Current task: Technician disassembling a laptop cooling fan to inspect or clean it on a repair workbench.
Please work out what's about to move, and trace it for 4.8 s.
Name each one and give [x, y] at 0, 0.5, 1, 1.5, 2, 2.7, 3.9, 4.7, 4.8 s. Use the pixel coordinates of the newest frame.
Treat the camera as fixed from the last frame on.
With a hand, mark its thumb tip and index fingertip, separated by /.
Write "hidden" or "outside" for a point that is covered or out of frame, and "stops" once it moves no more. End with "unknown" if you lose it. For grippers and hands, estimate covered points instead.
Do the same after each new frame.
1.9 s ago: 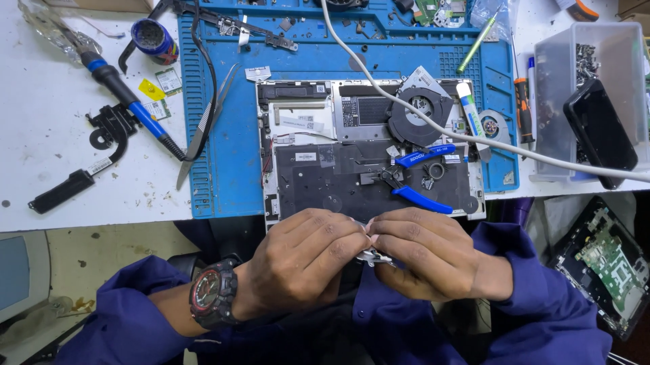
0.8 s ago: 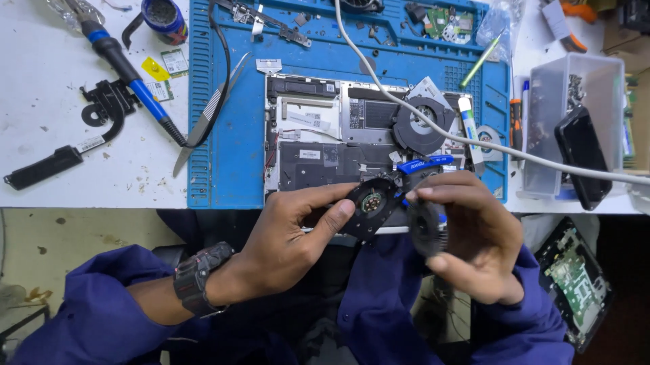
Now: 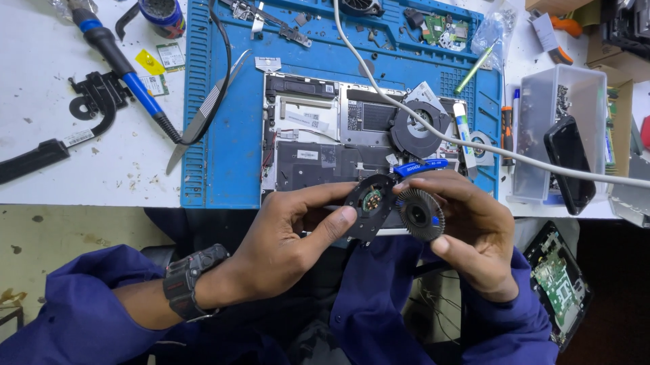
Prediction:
fan base plate with motor coil: [370, 206] [370, 207] [371, 205] [368, 206] [381, 216] [399, 228] [386, 269] [379, 272] [379, 274]
round black fan impeller: [419, 214] [419, 208] [423, 211] [380, 208] [389, 214] hidden hidden hidden hidden
left hand: [352, 213]/[370, 184] [351, 219]/[370, 188] [349, 219]/[368, 185] [353, 225]/[365, 184] [361, 249]/[379, 208] [360, 266]/[393, 242] [368, 268]/[382, 256] [366, 260]/[369, 262] [362, 259]/[368, 260]
right hand: [435, 238]/[417, 183] [444, 228]/[413, 176] [429, 239]/[437, 201] [376, 227]/[388, 210] [384, 227]/[398, 222] [404, 240]/[443, 242] [395, 270]/[393, 252] [375, 282]/[377, 252] [376, 279]/[377, 253]

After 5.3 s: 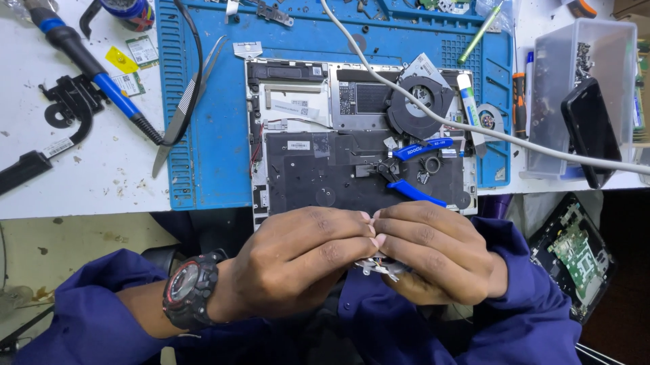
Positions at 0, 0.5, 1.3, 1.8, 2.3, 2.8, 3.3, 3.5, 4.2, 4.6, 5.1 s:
fan base plate with motor coil: [378, 264] [387, 257] [394, 287] [388, 287] [377, 210] [369, 226] [371, 230] [374, 233] [368, 205] [377, 206] [376, 217]
round black fan impeller: hidden hidden hidden hidden [370, 218] [364, 238] [369, 239] [373, 243] [367, 217] [377, 221] [380, 230]
left hand: [362, 256]/[374, 244] [367, 283]/[384, 260] [385, 297]/[389, 290] [379, 293]/[381, 283] [362, 216]/[363, 172] [369, 242]/[353, 245] [370, 248]/[362, 234] [373, 254]/[365, 237] [367, 225]/[371, 211] [356, 223]/[369, 231] [369, 250]/[353, 232]
right hand: [386, 265]/[380, 239] [403, 282]/[388, 251] [407, 291]/[394, 270] [393, 285]/[385, 266] [376, 227]/[367, 227] [373, 244]/[388, 247] [373, 242]/[387, 242] [376, 246]/[392, 246] [375, 246]/[382, 218] [376, 234]/[384, 219] [386, 241]/[388, 228]

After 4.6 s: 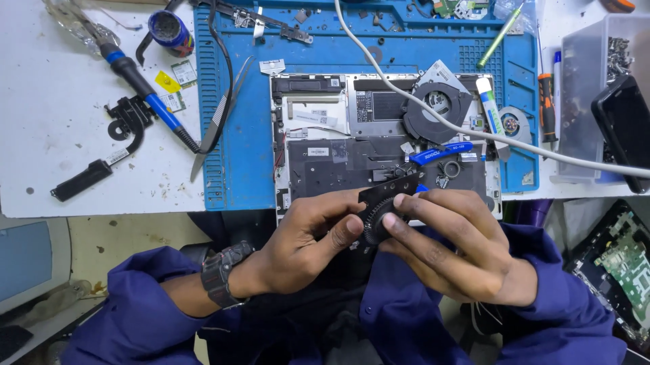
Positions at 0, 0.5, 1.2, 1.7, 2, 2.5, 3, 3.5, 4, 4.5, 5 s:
fan base plate with motor coil: [383, 206] [381, 216] [382, 225] [378, 217] [375, 217] [369, 215] [374, 219] [378, 222] stops
round black fan impeller: [383, 220] [385, 228] [386, 236] [382, 227] [380, 228] [374, 231] [379, 230] [384, 230] [389, 230] [400, 233] [386, 235]
left hand: [360, 220]/[377, 229] [372, 245]/[359, 229] [377, 261]/[371, 233] [391, 265]/[374, 233] [388, 265]/[372, 231] [383, 266]/[365, 222] [385, 257]/[370, 234] [386, 259]/[374, 236] [386, 264]/[374, 232] [386, 274]/[370, 231] [383, 266]/[371, 238]
right hand: [383, 233]/[390, 217] [392, 239]/[392, 226] [391, 243]/[396, 227] [393, 246]/[390, 216] [389, 256]/[388, 219] [383, 244]/[382, 225] [386, 256]/[387, 217] [393, 257]/[388, 214] [395, 259]/[399, 219] [408, 264]/[410, 228] [393, 262]/[394, 227]

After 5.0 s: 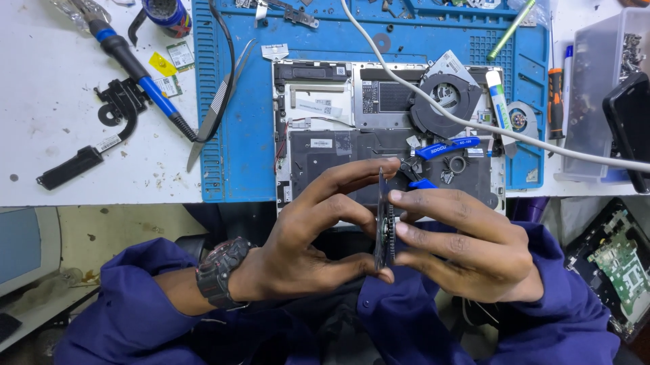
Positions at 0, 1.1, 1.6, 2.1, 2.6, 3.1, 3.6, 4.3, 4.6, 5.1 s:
fan base plate with motor coil: [382, 223] [378, 220] [382, 228] [408, 240] [399, 263] [395, 268] [392, 269] [388, 253] [395, 247] [390, 243]
round black fan impeller: [391, 233] [388, 227] [389, 233] [394, 247] [399, 261] [404, 275] [400, 268] [395, 257] [402, 255] [396, 247]
left hand: [389, 266]/[376, 237] [390, 266]/[373, 230] [390, 273]/[376, 236] [388, 291]/[401, 243] [390, 294]/[391, 248] [393, 284]/[381, 245] [391, 292]/[378, 258] [392, 267]/[386, 212] [390, 275]/[398, 212] [378, 254]/[396, 222]
right hand: [397, 261]/[400, 226] [396, 259]/[395, 225] [400, 237]/[395, 232] [410, 257]/[417, 244] [406, 263]/[412, 258] [413, 263]/[413, 253] [400, 264]/[401, 258] [399, 259]/[401, 247] [408, 251]/[414, 250] [401, 254]/[409, 246]

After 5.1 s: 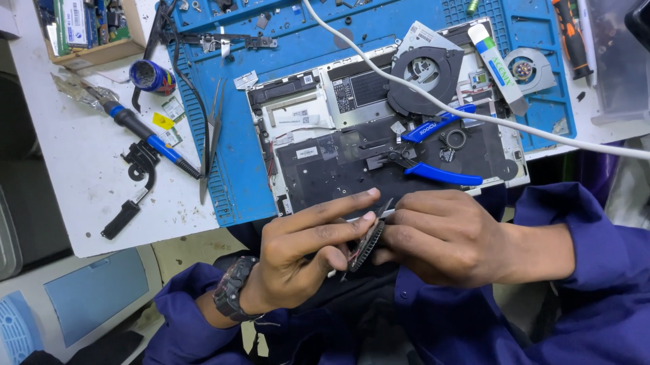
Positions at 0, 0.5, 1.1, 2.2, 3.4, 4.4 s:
fan base plate with motor coil: [364, 243] [382, 236] [368, 235] [350, 210] [375, 248] [349, 168]
round black fan impeller: [370, 246] hidden hidden [367, 209] [464, 134] [509, 126]
left hand: [343, 258]/[368, 220] [362, 246]/[371, 223] [362, 252]/[366, 230] [347, 222]/[345, 206] [360, 234]/[364, 225] [316, 162]/[331, 141]
right hand: [375, 252]/[391, 241] [399, 247]/[422, 238] [378, 252]/[382, 260] [381, 211]/[378, 192] [454, 164]/[478, 128] [498, 160]/[530, 142]

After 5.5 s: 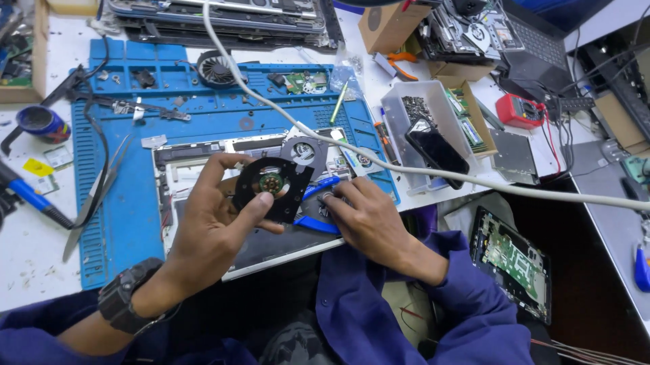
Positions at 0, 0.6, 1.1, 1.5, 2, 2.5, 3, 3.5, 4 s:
fan base plate with motor coil: [272, 188] [320, 183] [305, 204] [306, 204] [322, 206] [309, 203] [278, 174] [276, 169] [273, 167]
small dark magnet ring: hidden [354, 187] [308, 206] [289, 220] [292, 227] [313, 216] [324, 150] stops
left hand: [270, 196]/[258, 170] [316, 199]/[319, 158] [311, 226]/[311, 180] [303, 232]/[305, 188] [303, 233]/[316, 206] [299, 229]/[306, 193] [281, 194]/[271, 154] [277, 185]/[270, 145] [274, 182]/[268, 145]
right hand: [331, 203]/[328, 198] [363, 188]/[358, 184] [333, 208]/[328, 205] [332, 232]/[328, 224] [336, 235]/[338, 235] [368, 230]/[374, 219] [356, 152]/[346, 149] [346, 217]/[346, 195] [352, 217]/[349, 190]

